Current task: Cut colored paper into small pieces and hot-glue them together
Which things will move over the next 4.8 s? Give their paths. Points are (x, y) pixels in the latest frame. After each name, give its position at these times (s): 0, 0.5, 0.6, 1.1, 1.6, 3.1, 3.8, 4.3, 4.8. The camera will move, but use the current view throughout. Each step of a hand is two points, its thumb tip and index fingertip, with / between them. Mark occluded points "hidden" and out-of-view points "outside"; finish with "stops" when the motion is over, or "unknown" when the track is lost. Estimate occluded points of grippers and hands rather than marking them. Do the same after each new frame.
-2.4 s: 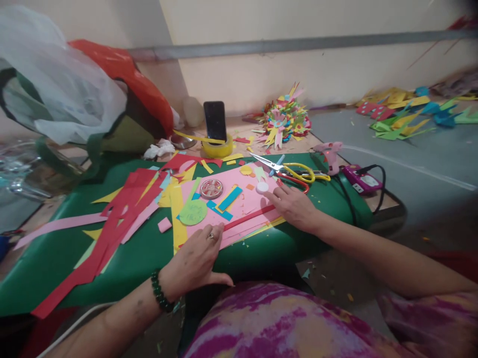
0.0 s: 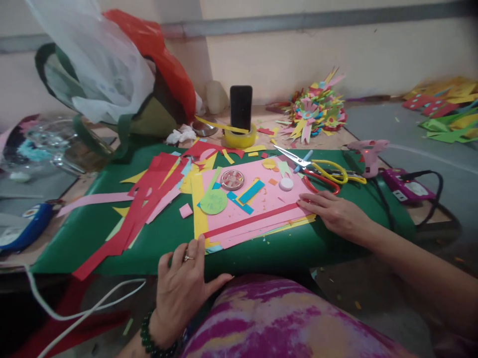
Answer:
long red paper strip: (252, 219) (253, 218) (253, 220) (256, 228) (236, 220) (234, 223) (235, 217) stops
black and yellow utility knife: (350, 176) (350, 176) (350, 176) (350, 176) (350, 176) (341, 217) (332, 221) (334, 227) (329, 230)
yellow-handled scissors: (315, 167) (315, 167) (315, 167) (315, 167) (307, 166) (301, 168) stops
left hand: (232, 271)/(204, 237) (227, 271)/(202, 237) (222, 267)/(199, 236) (244, 265)/(239, 226) (276, 251)/(266, 219) (296, 247)/(289, 211) (299, 250)/(286, 211) stops
right hand: (322, 207)/(296, 204) (320, 207)/(301, 203) (322, 208)/(302, 202) (333, 183)/(320, 181) (314, 184)/(307, 175) (348, 226)/(343, 222) (338, 227)/(334, 224) (336, 234)/(332, 230) (332, 236)/(327, 232)

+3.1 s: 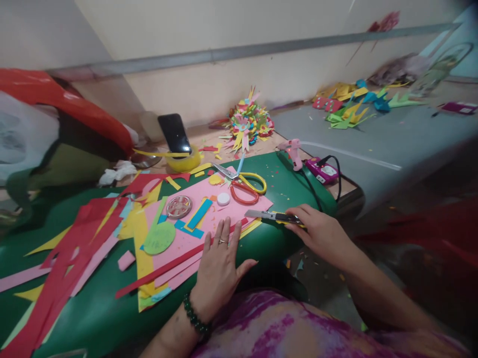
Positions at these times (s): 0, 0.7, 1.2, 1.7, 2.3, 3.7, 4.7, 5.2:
long red paper strip: (187, 256) (186, 248) (188, 248) (188, 248) (187, 249) (192, 249) stops
black and yellow utility knife: (276, 217) (271, 222) (272, 228) (269, 232) (263, 235) (260, 235) stops
left hand: (254, 257)/(240, 222) (257, 259)/(239, 223) (256, 261)/(239, 224) (256, 262)/(236, 223) (247, 275)/(228, 231) (241, 279)/(221, 233) stops
right hand: (288, 221)/(285, 218) (282, 225)/(279, 222) (281, 231)/(278, 229) (279, 235)/(274, 232) (272, 237)/(268, 234) (268, 235)/(266, 233) (267, 234)/(264, 231) (266, 238)/(263, 235)

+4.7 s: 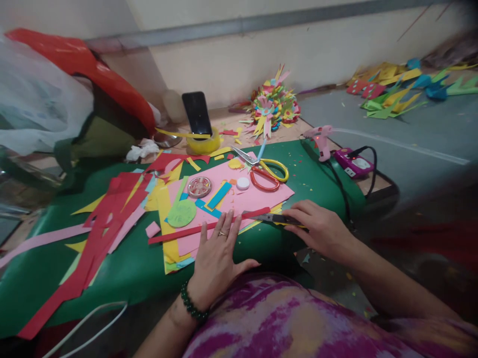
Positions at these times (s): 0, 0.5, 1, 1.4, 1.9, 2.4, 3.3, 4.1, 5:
long red paper strip: (211, 226) (211, 226) (210, 226) (207, 228) (206, 229) (207, 228) (213, 227) (225, 218) (222, 221)
black and yellow utility knife: (279, 219) (279, 222) (272, 224) (267, 223) (265, 226) (261, 227) (262, 222) (261, 223) (249, 229)
left hand: (257, 260)/(241, 215) (257, 261)/(241, 217) (258, 257)/(240, 215) (248, 261)/(231, 219) (250, 262)/(233, 218) (250, 263)/(231, 219) (256, 254)/(233, 215) (246, 254)/(224, 216) (234, 262)/(210, 224)
right hand: (287, 221)/(283, 217) (285, 225)/(282, 221) (281, 228)/(277, 225) (275, 227)/(272, 223) (274, 229)/(271, 227) (268, 232)/(265, 229) (270, 227)/(269, 225) (270, 229)/(269, 226) (259, 235)/(256, 231)

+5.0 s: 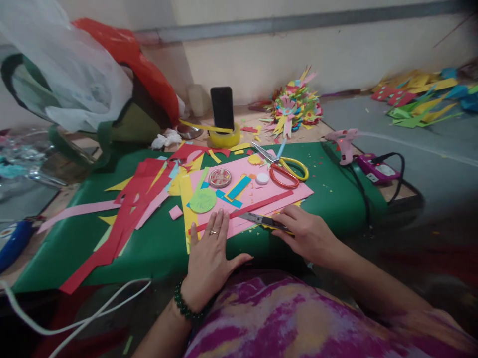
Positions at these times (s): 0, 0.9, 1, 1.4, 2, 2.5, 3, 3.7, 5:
long red paper strip: (240, 211) (244, 209) (244, 210) (246, 209) (246, 211) (247, 210) (251, 211) (252, 214) (252, 218)
black and yellow utility knife: (267, 222) (271, 222) (271, 222) (262, 225) (255, 229) (245, 232) (241, 235) (236, 239) (235, 241)
left hand: (250, 250)/(228, 213) (254, 244)/(234, 210) (247, 248)/(226, 214) (246, 252)/(226, 215) (235, 259)/(218, 219) (234, 259)/(217, 221) (226, 261)/(212, 224) (221, 264)/(207, 227) (235, 278)/(219, 224)
right hand: (276, 228)/(274, 223) (281, 228)/(278, 223) (280, 228)/(279, 224) (273, 231)/(270, 228) (267, 235)/(265, 233) (257, 241)/(254, 238) (255, 243)/(252, 240) (251, 246)/(248, 243) (247, 246)/(243, 244)

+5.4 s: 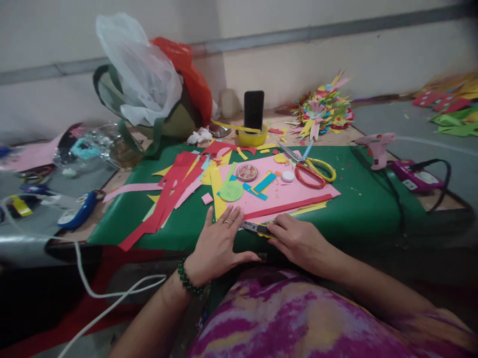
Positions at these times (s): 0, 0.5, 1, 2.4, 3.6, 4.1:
long red paper strip: (278, 209) (277, 207) (280, 205) (263, 187) (261, 164) (267, 157)
black and yellow utility knife: (261, 230) (340, 189) (359, 187) hidden (365, 184) (365, 184)
left hand: (261, 257)/(245, 212) (246, 220)/(244, 211) (248, 212)/(247, 211) (280, 175)/(272, 183) (248, 148)/(247, 155) (262, 151)/(263, 156)
right hand: (272, 236)/(269, 235) (342, 197)/(344, 189) (321, 185)/(319, 179) (272, 168)/(271, 172) (269, 141)/(269, 140) (275, 133)/(272, 134)

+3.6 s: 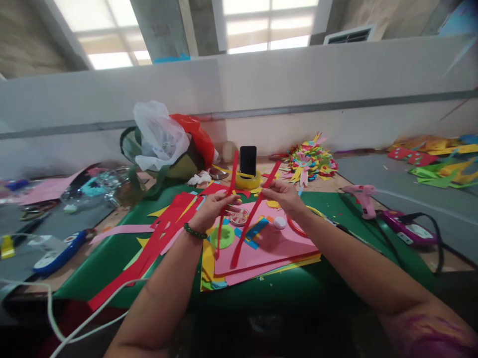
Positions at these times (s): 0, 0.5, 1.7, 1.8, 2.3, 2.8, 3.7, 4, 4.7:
long red paper strip: (252, 212) (258, 205) (255, 221) (258, 223) (260, 213) (265, 213) (258, 224) (255, 227) (244, 225)
left hand: (240, 196)/(240, 201) (252, 200)/(255, 203) (261, 211)/(269, 217) (263, 212)/(268, 217) (262, 212)/(271, 216) (267, 217)/(270, 220) (271, 216)/(272, 216) (268, 213)/(267, 218) (265, 208)/(262, 210)
right hand: (259, 191)/(260, 189) (264, 185)/(262, 184) (253, 204)/(252, 189) (256, 198)/(257, 186) (263, 189)/(267, 179) (262, 188)/(268, 181) (257, 194)/(262, 188) (256, 195)/(260, 189) (275, 178)/(273, 178)

